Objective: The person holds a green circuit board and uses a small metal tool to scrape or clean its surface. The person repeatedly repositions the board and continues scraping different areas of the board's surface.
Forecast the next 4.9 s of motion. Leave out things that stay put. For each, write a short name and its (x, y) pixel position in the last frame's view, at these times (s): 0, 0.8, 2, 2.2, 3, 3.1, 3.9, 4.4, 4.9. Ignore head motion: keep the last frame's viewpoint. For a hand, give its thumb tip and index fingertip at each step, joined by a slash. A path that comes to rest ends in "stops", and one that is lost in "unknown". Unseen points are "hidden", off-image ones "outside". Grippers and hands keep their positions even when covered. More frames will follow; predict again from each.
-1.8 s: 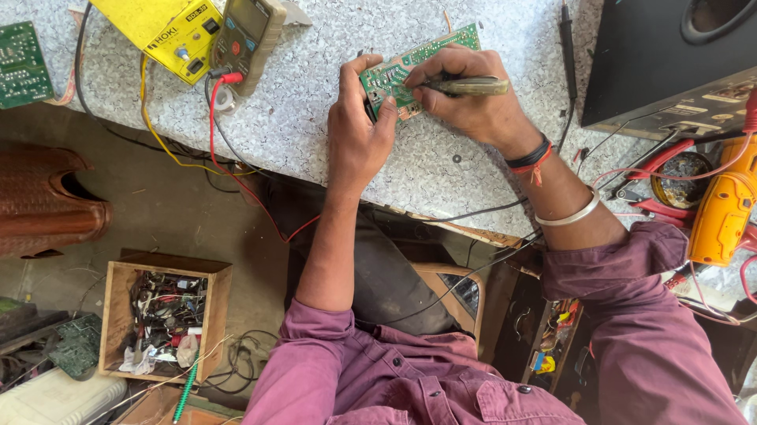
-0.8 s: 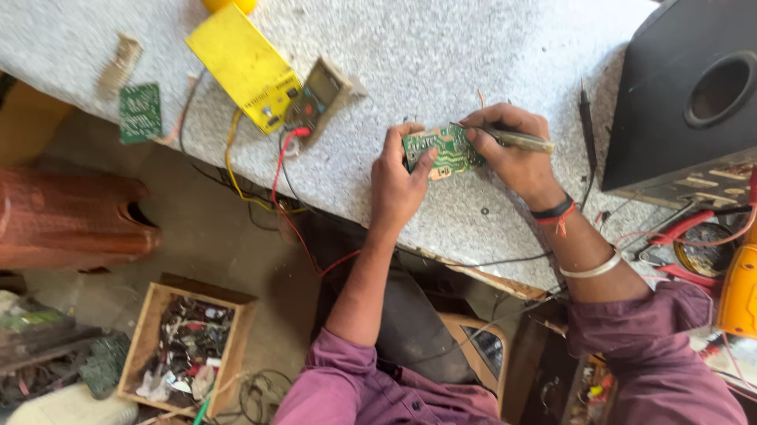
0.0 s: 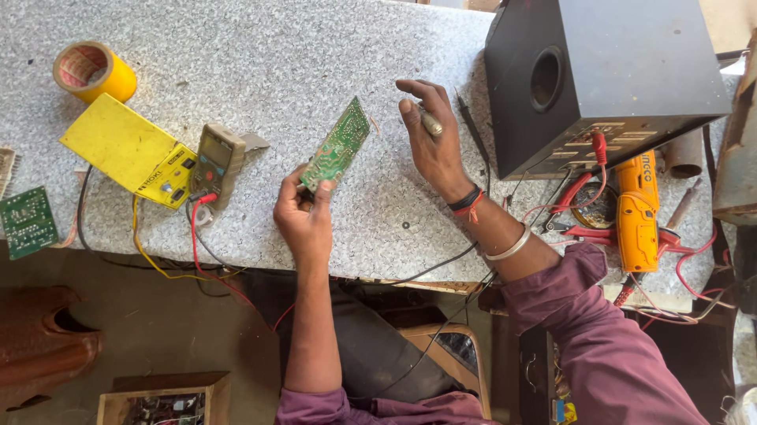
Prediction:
long green circuit board: (336, 146) (334, 149) (344, 142) (345, 138) (338, 132) (339, 133) (350, 138) stops
clear-handled tester screwdriver: (423, 117) (401, 130) (412, 115) (422, 112) (421, 110) (418, 113) (415, 118) stops
left hand: (327, 174)/(314, 161) (340, 173)/(288, 148) (345, 179)/(287, 146) (348, 176)/(297, 146) (351, 180)/(304, 159) (354, 180)/(307, 160) (360, 185)/(317, 164) (370, 190)/(322, 175) (368, 186)/(323, 177)
right hand: (402, 100)/(396, 85) (376, 122)/(376, 98) (391, 100)/(386, 92) (399, 90)/(391, 83) (400, 94)/(384, 91) (395, 98)/(379, 98) (396, 105)/(380, 125) (401, 107)/(382, 124) (396, 102)/(379, 121)

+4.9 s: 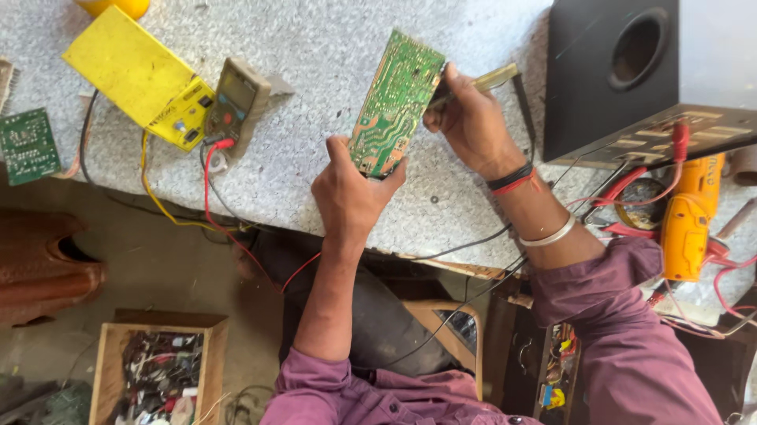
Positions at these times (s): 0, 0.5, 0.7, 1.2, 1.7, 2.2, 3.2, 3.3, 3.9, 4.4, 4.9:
long green circuit board: (397, 104) (407, 127) (399, 121) (368, 100) (356, 97) (358, 98) (375, 99) (374, 105) (363, 128) (331, 120) (348, 119)
clear-handled tester screwdriver: (473, 87) (469, 88) (466, 90) (458, 91) (447, 96) (440, 110) (431, 106) (434, 99) (435, 107) (427, 107) (446, 95)
left hand: (404, 159)/(355, 142) (418, 165)/(388, 162) (407, 155)/(381, 161) (366, 137)/(357, 133) (356, 135)/(347, 131) (355, 129)/(348, 128) (372, 129)/(363, 131) (377, 134)/(366, 140) (375, 132)/(376, 149) (334, 121)/(351, 132) (356, 128)/(362, 131)
right hand: (455, 61)/(430, 83) (436, 75)/(420, 79) (434, 75)/(416, 73) (439, 72)/(408, 79) (434, 73)/(392, 89) (404, 97)/(396, 74) (396, 99)/(397, 71) (402, 100)/(401, 72) (400, 112)/(394, 83) (389, 119)/(390, 93) (405, 98)/(403, 76)

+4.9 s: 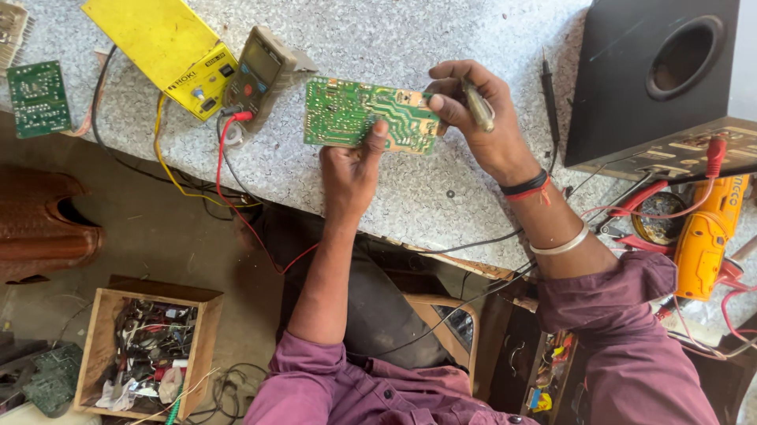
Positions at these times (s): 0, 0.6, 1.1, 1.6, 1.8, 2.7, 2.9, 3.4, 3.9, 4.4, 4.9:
long green circuit board: (371, 116) (354, 116) (351, 114) (354, 114) (347, 111) (367, 132) (371, 131) (372, 135) stops
clear-handled tester screwdriver: (474, 102) (461, 104) (457, 111) (454, 111) (477, 102) (495, 90) (494, 91) (470, 120) (469, 119) stops
left hand: (379, 126)/(383, 129) (361, 122)/(367, 123) (359, 121)/(366, 119) (362, 121)/(369, 118) (353, 119)/(361, 114) (382, 131)/(385, 147) (388, 133)/(388, 147) (380, 129)/(386, 135) (376, 129)/(383, 133) (376, 126)/(385, 136) (375, 128)/(382, 129)
right hand: (432, 101)/(432, 77) (429, 101)/(415, 88) (427, 119)/(409, 94) (425, 115)/(409, 93) (449, 81)/(426, 72) (474, 71)/(464, 74) (472, 73)/(461, 77) (436, 118)/(432, 124) (441, 126)/(429, 126) (433, 121)/(428, 122) (431, 128)/(423, 133)

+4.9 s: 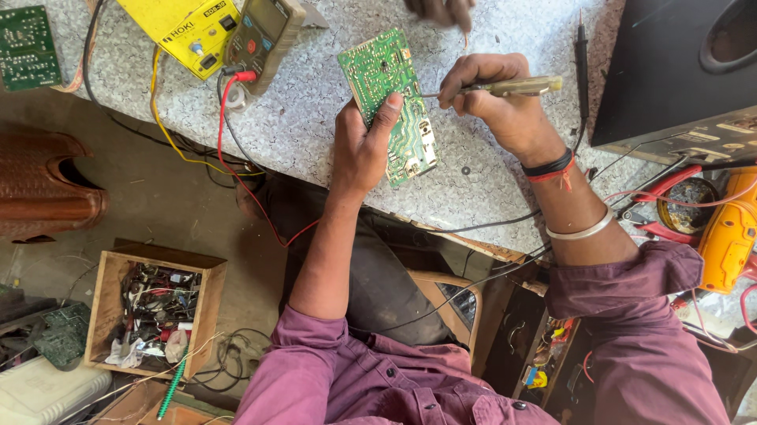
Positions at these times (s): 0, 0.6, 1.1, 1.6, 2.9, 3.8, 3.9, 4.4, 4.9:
long green circuit board: (388, 106) (388, 104) (388, 105) (395, 105) (380, 101) (368, 107) (370, 109) stops
clear-handled tester screwdriver: (493, 89) (492, 88) (493, 84) (498, 75) (491, 82) (473, 88) (473, 92) (471, 95) (469, 100)
left hand: (395, 95)/(402, 97) (396, 95)/(403, 96) (396, 93)/(401, 99) (407, 96)/(405, 110) (384, 81)/(372, 54) (368, 89)/(359, 55) (369, 91)/(362, 57) (373, 93)/(369, 60) (370, 91)/(366, 62)
right hand: (457, 97)/(447, 102) (457, 95)/(445, 97) (464, 91)/(448, 93) (469, 81)/(453, 81) (469, 84)/(444, 91) (454, 90)/(427, 89) (453, 95)/(427, 97) (454, 102)/(425, 104) (455, 110)/(425, 114)

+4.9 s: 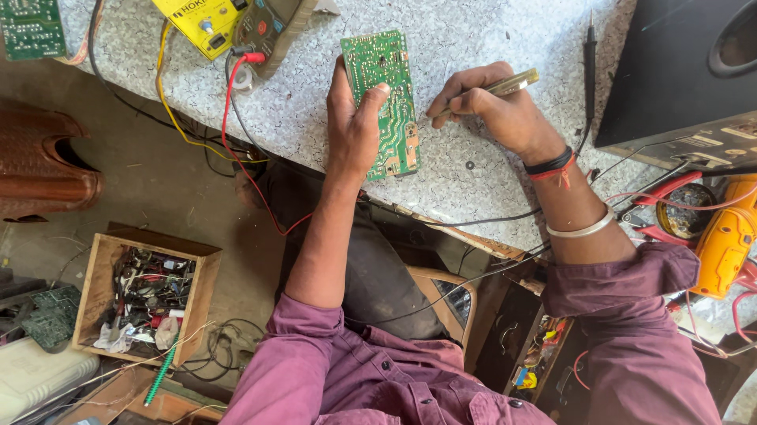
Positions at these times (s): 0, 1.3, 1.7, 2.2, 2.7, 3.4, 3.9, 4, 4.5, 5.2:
long green circuit board: (381, 105) (381, 104) (367, 97) stops
clear-handled tester screwdriver: (479, 97) (475, 97) (469, 97) (467, 94) (470, 89) stops
left hand: (380, 83)/(378, 53) (379, 63)/(382, 48) (383, 63)/(366, 41) (383, 63)/(364, 41) (387, 66)/(366, 42) (392, 70)/(365, 43) (390, 68)/(361, 39) (390, 66)/(361, 39) (399, 72)/(359, 36) (396, 73)/(360, 39)
right hand: (464, 106)/(434, 109) (455, 102)/(430, 111) (445, 97)/(424, 106) (440, 93)/(419, 97) (443, 95)/(435, 95) (442, 102)/(435, 96) (439, 94)/(427, 90) (438, 92)/(427, 90) (445, 90)/(434, 87) (447, 88)/(436, 85)

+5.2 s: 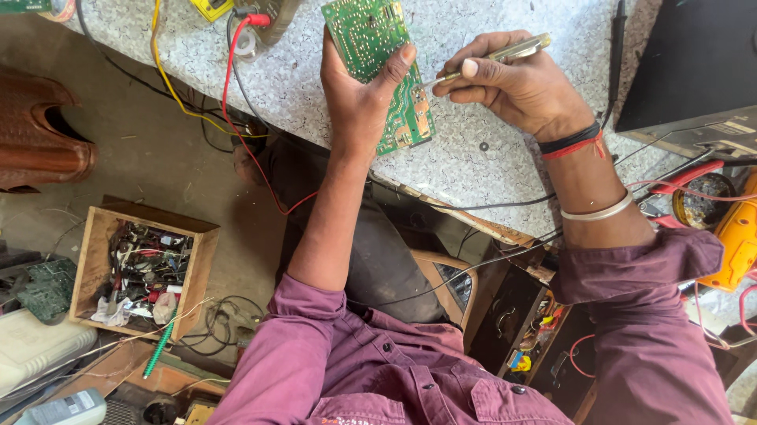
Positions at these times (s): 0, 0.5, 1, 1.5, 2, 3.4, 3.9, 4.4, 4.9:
long green circuit board: (378, 71) (377, 71) (381, 72) (391, 72) (409, 75) (444, 66) (436, 81) (416, 70) (397, 60)
clear-handled tester screwdriver: (487, 64) (497, 61) (491, 59) (519, 32) (544, 13) (530, 18) (533, 20) (533, 41) (468, 63)
left hand: (411, 45)/(372, 5) (391, 41)/(368, 13) (390, 39)/(362, 11) (404, 41)/outside (397, 59)/outside (411, 56)/(371, 11) (401, 130)/(365, 54) (405, 128)/(352, 59) (405, 111)/(346, 75)
right hand: (464, 63)/(452, 60) (467, 62)/(459, 62) (466, 59)/(457, 59) (513, 10)/(484, 39) outside/(510, 7) (505, 6)/outside (505, 10)/outside (509, 23)/(480, 54) (464, 70)/(456, 54)

